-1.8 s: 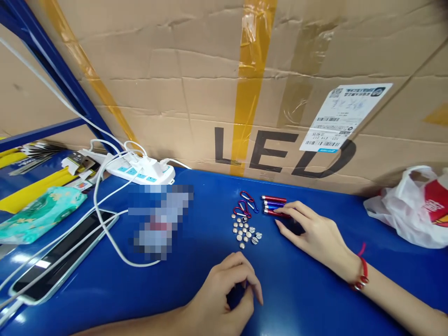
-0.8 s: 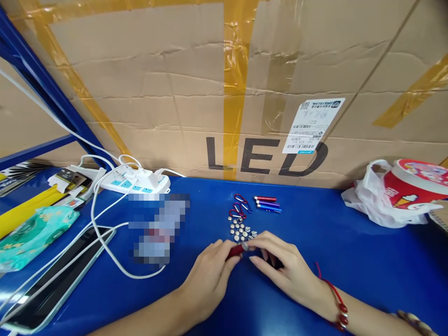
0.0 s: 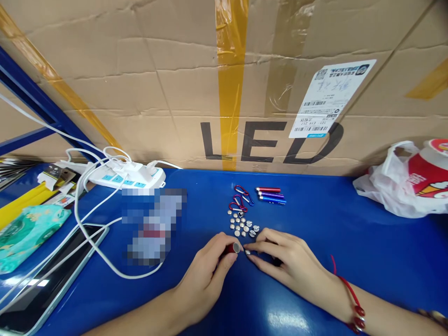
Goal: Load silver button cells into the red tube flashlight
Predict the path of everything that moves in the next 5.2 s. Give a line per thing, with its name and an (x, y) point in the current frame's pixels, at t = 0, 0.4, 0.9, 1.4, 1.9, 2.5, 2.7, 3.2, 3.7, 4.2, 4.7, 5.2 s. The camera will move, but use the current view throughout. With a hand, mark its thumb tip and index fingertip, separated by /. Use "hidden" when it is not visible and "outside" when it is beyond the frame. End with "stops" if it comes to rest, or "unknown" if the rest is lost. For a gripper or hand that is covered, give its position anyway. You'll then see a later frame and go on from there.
red tube flashlight: (232, 247) (238, 253) (242, 265) (244, 268) (237, 263) (221, 245) (233, 249) (235, 252) (237, 254) (246, 266) stops
silver button cell: (248, 252) (250, 254) (255, 265) (253, 267) hidden hidden hidden hidden hidden hidden hidden hidden
silver button cell: hidden hidden hidden hidden hidden (247, 250) (246, 253) (249, 259) (254, 255) (255, 265) hidden hidden
left hand: (233, 250)/(240, 257) (241, 258)/(249, 258) (250, 270)/(252, 265) (251, 276)/(255, 267) (240, 263)/(244, 267) (219, 245)/(241, 243) (225, 246)/(242, 241) (240, 258)/(244, 253) (248, 267)/(247, 255) (251, 275)/(254, 264) (248, 270)/(253, 264) (250, 270)/(254, 264)
right hand: (252, 256)/(244, 251) (251, 256)/(251, 255) (264, 270)/(254, 263) (261, 277)/(253, 273) (260, 280)/(251, 273) (257, 252)/(244, 246) (253, 257)/(244, 249) (251, 263)/(248, 257) (257, 257)/(251, 255) (264, 269)/(255, 267) (260, 271)/(253, 269) (259, 268)/(253, 266)

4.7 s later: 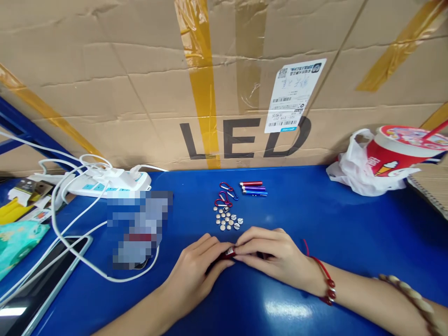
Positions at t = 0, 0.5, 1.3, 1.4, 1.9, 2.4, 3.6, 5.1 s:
red tube flashlight: (228, 253) (229, 253) (213, 237) (213, 236) (218, 243) (217, 252) (221, 245) (213, 247)
left hand: (231, 259)/(236, 253) (233, 259)/(237, 253) (215, 238)/(219, 246) (216, 239)/(220, 246) (221, 247)/(219, 256) (224, 249)/(219, 260) (225, 250)/(226, 242) (223, 244)/(222, 242)
right hand: (240, 258)/(234, 257) (239, 255)/(235, 255) (240, 239)/(225, 228) (239, 240)/(225, 228) (235, 246)/(223, 235) (235, 250)/(229, 246) (241, 246)/(235, 242) (238, 249)/(227, 249)

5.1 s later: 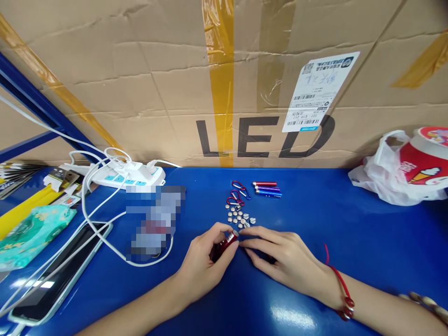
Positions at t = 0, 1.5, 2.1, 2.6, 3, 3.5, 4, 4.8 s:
red tube flashlight: (225, 243) (227, 245) (219, 238) (223, 234) (227, 235) (233, 246) (240, 255) (235, 247)
left hand: (236, 241)/(234, 239) (235, 244)/(235, 241) (225, 235)/(226, 236) (228, 235)/(229, 235) (231, 238)/(236, 237) (240, 249)/(246, 243) (245, 258)/(252, 254) (239, 252)/(247, 246)
right hand: (251, 247)/(240, 247) (249, 249)/(238, 248) (247, 253)/(239, 243) (245, 251)/(242, 246) (245, 257)/(247, 250) (260, 245)/(250, 242) (255, 262)/(248, 257) (253, 258)/(245, 253)

